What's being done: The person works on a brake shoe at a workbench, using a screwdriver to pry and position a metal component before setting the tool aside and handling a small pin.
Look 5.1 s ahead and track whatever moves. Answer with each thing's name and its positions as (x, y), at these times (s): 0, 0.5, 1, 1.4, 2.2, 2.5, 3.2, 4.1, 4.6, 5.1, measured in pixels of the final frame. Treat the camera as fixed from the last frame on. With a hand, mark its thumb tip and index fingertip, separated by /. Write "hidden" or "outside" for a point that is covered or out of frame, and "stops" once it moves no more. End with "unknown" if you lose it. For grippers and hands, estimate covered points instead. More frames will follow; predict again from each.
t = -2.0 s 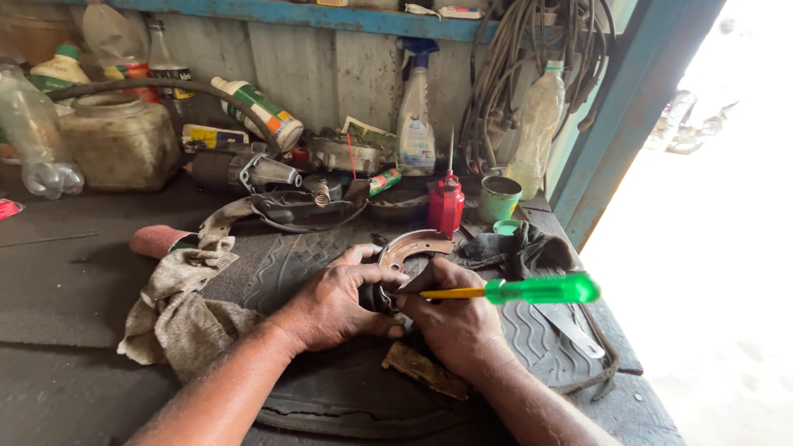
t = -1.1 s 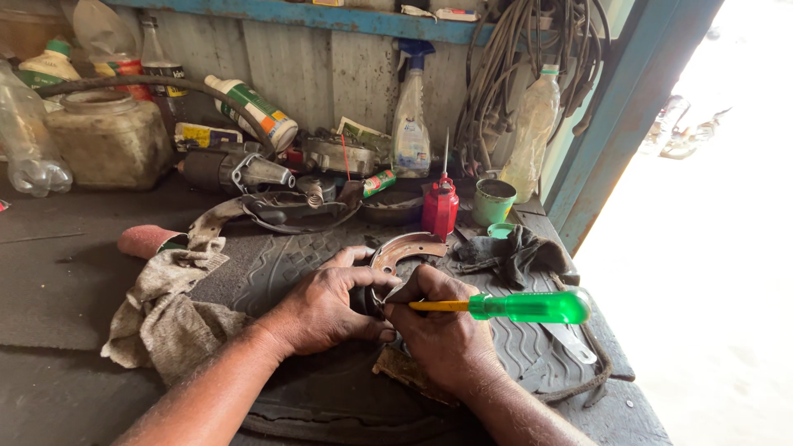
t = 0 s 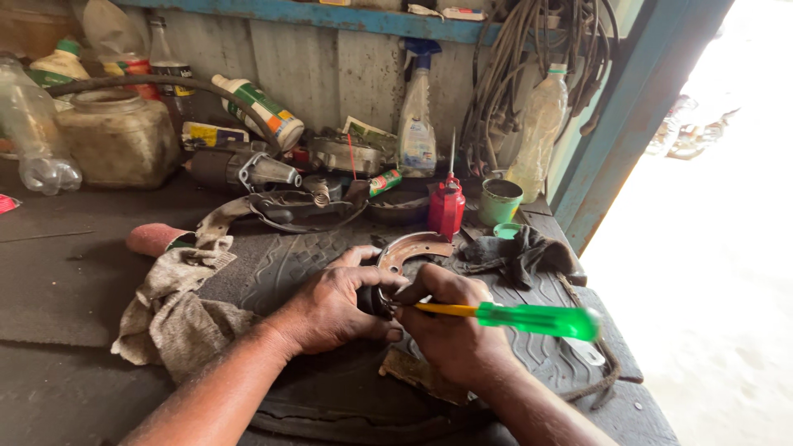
green-handled screwdriver: (494, 315) (513, 321) (515, 319) (512, 315) (521, 311) (525, 303) (534, 280) (539, 270) (526, 271) (528, 266)
right hand: (401, 309)/(411, 303) (411, 318)/(425, 311) (408, 315)/(426, 312) (409, 315)/(421, 311) (410, 319)/(423, 311) (413, 317)/(426, 312) (419, 304)/(428, 301) (424, 298)/(437, 298) (412, 310)/(431, 309) (415, 302)/(432, 302)

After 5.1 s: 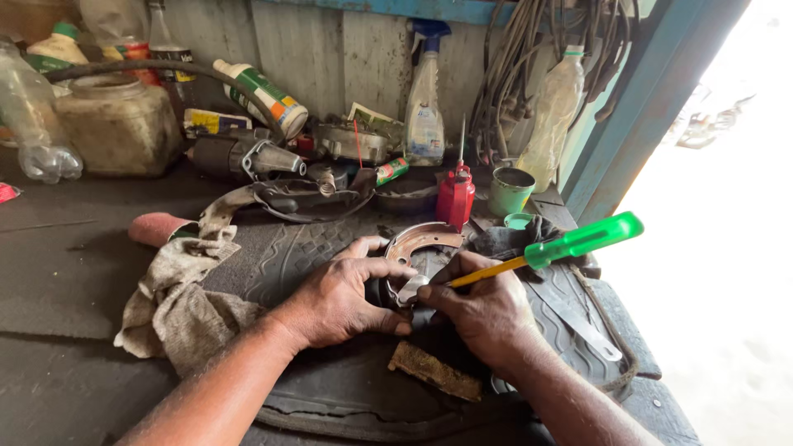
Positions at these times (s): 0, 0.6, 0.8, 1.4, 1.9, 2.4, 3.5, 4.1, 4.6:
green-handled screwdriver: (537, 256) (535, 261) (533, 255) (531, 259) (523, 252) (534, 247) (511, 229) (506, 226) (486, 227)
right hand: (420, 295)/(438, 295) (421, 301)/(438, 299) (417, 286)/(430, 286) (414, 287)/(426, 288) (413, 289)/(427, 286) (420, 284)/(419, 264) (415, 286)/(429, 281) (409, 285)/(421, 273) (401, 288)/(415, 275)

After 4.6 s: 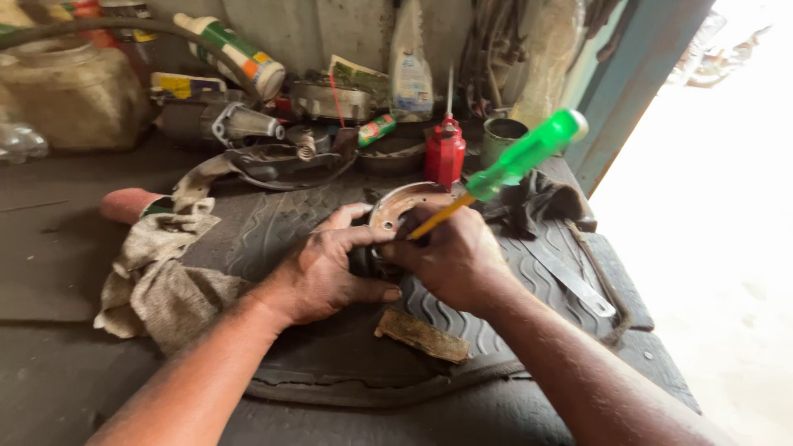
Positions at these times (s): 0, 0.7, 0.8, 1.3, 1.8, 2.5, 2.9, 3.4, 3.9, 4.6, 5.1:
green-handled screwdriver: (483, 186) (509, 178) (498, 185) (519, 183) (521, 180) (497, 188) (486, 210) (506, 201) (505, 206) (482, 238) (459, 226)
right hand: (393, 254)/(408, 241) (418, 248)/(430, 236) (402, 253)/(422, 239) (421, 255)/(437, 246) (419, 253)/(437, 249) (397, 252)/(418, 242) (396, 251)/(414, 243) (404, 253)/(422, 243) (401, 259)/(423, 253) (395, 271)/(419, 268) (382, 264)/(404, 260)

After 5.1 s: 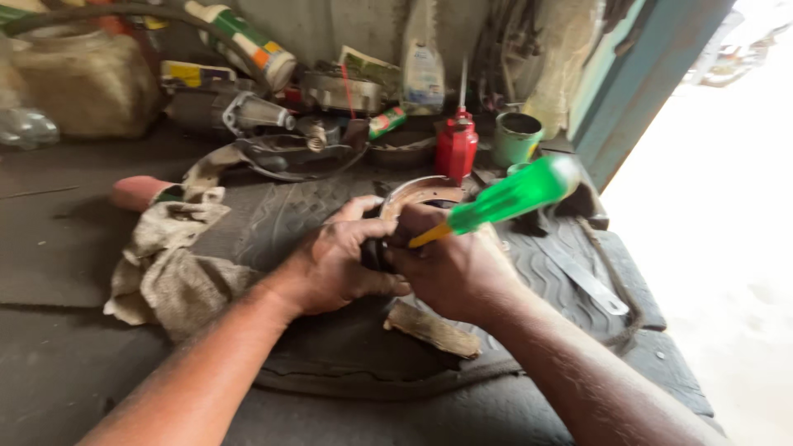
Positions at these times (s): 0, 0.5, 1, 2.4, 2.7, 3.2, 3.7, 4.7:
green-handled screwdriver: (468, 218) (496, 234) (473, 228) (501, 216) (495, 212) (504, 226) (497, 261) (479, 301)
right hand: (390, 255)/(413, 251) (401, 261)/(424, 256) (393, 259)/(415, 252) (405, 255)/(426, 247) (410, 251)/(427, 244) (403, 258)/(426, 253) (402, 261)/(426, 255) (401, 264)/(421, 261)

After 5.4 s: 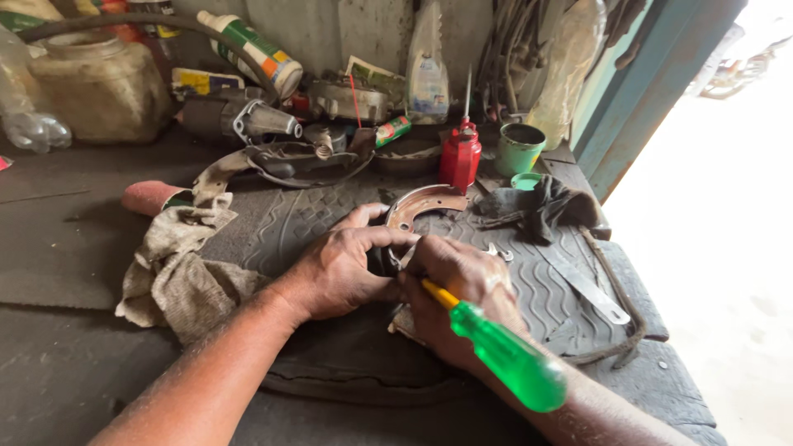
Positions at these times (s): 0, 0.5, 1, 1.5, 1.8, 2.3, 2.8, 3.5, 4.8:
green-handled screwdriver: (470, 321) (466, 307) (469, 297) (480, 274) (465, 309) (469, 297) (487, 267) (524, 233) (543, 217)
dirty beige rag: (182, 273) (182, 273) (182, 273) (182, 273) (182, 273) (182, 273) (182, 273) (201, 283) (230, 261)
left hand: (405, 297)/(416, 239) (402, 293)/(412, 238) (401, 295)/(411, 233) (405, 297)/(412, 237) (400, 298)/(414, 238) (407, 300)/(415, 239) (345, 248)/(335, 181) (196, 289)/(181, 285) (214, 238)/(207, 243)
right hand: (403, 275)/(426, 274) (399, 272)/(427, 270) (402, 268)/(419, 267) (405, 261)/(421, 258) (397, 271)/(422, 272) (395, 268)/(420, 268) (405, 262)/(428, 262) (423, 240)/(440, 241) (429, 251)/(442, 252)

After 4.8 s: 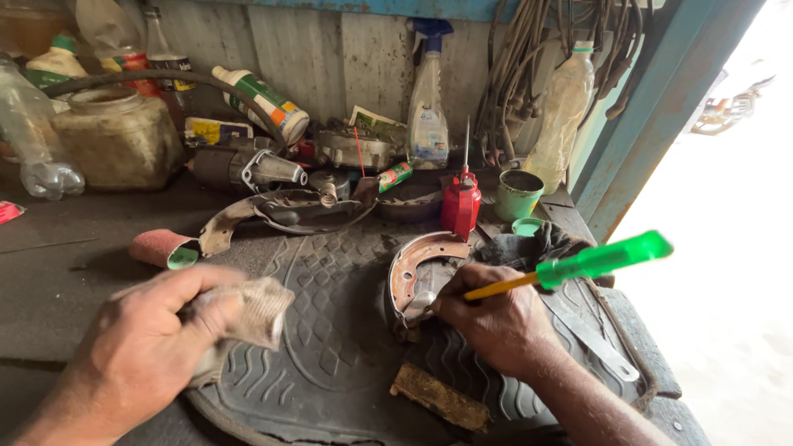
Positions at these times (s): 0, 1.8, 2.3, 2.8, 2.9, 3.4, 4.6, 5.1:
green-handled screwdriver: (551, 273) (558, 292) (555, 293) (537, 310) (544, 297) (604, 301) (468, 353) (463, 272)
rusty brake shoe with metal lever: (404, 266) (404, 266) (404, 266) (404, 266) (404, 266) (403, 284) (364, 247) (366, 256)
dirty beige rag: (238, 320) (254, 344) stops
right hand: (437, 305)/(451, 306) (439, 312)/(452, 308) (440, 312)/(449, 307) (429, 328)/(439, 323) (433, 322)/(443, 320) (466, 290)/(477, 286) (482, 318)/(472, 308) (492, 290)/(500, 281)

